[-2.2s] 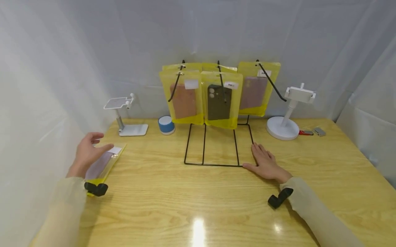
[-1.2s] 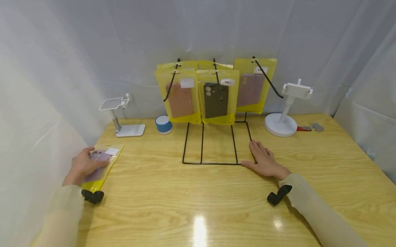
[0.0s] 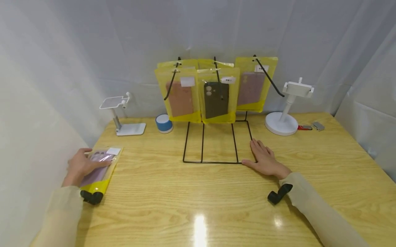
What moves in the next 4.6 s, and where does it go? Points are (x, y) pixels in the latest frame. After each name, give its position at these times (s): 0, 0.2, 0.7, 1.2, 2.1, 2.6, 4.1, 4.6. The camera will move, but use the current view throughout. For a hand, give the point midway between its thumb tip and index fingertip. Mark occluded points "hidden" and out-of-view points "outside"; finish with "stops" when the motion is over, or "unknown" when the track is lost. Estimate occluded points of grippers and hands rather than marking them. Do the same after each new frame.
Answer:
purple phone case in yellow pouch: (98, 171) (98, 170) (98, 171) (98, 170) (99, 170) (98, 172) (113, 159) (125, 150)
left hand: (98, 154) (98, 155) (99, 154) (97, 152) (98, 152) (98, 154) (111, 140) (123, 133)

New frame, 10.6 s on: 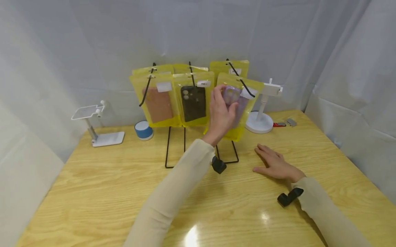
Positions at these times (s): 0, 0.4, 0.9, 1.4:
purple phone case in yellow pouch: (236, 107) (238, 102) (236, 96) (232, 90)
left hand: (225, 95) (224, 92) (228, 97) (236, 105)

